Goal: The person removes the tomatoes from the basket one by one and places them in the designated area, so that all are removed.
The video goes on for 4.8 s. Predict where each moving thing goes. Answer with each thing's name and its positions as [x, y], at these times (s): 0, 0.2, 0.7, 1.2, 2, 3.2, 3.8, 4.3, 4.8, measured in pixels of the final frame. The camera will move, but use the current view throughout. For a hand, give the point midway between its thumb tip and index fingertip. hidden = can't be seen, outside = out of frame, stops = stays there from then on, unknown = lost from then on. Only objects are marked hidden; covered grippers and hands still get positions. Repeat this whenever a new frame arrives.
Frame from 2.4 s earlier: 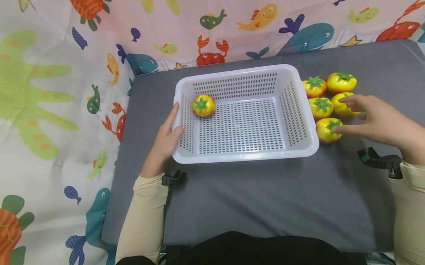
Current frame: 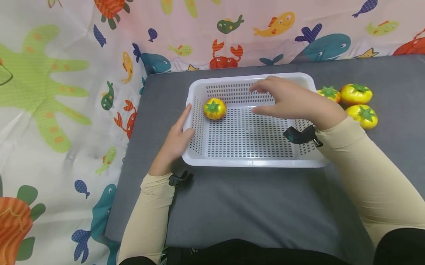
right hand: [252, 104] [244, 102] [232, 101] [221, 99] [217, 103] [215, 111] [216, 111] [216, 111] [219, 111]

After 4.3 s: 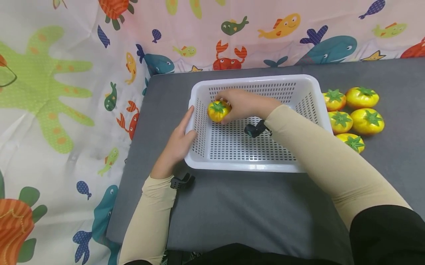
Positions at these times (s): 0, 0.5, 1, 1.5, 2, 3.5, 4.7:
yellow-red toy tomato: [218, 111] [222, 111] [222, 112] [224, 111] [226, 107] [246, 119] [287, 114]
right hand: [220, 113] [223, 112] [224, 114] [225, 113] [228, 109] [247, 121] [286, 116]

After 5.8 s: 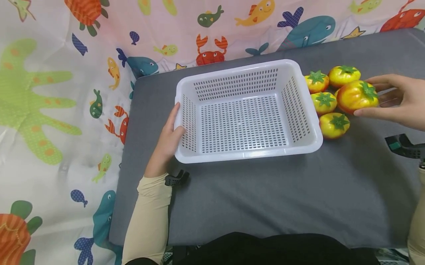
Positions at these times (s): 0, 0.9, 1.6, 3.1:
yellow-red toy tomato: [357, 98] [373, 119] [366, 124] [367, 127]
right hand: [364, 94] [377, 116] [369, 122] [314, 84]

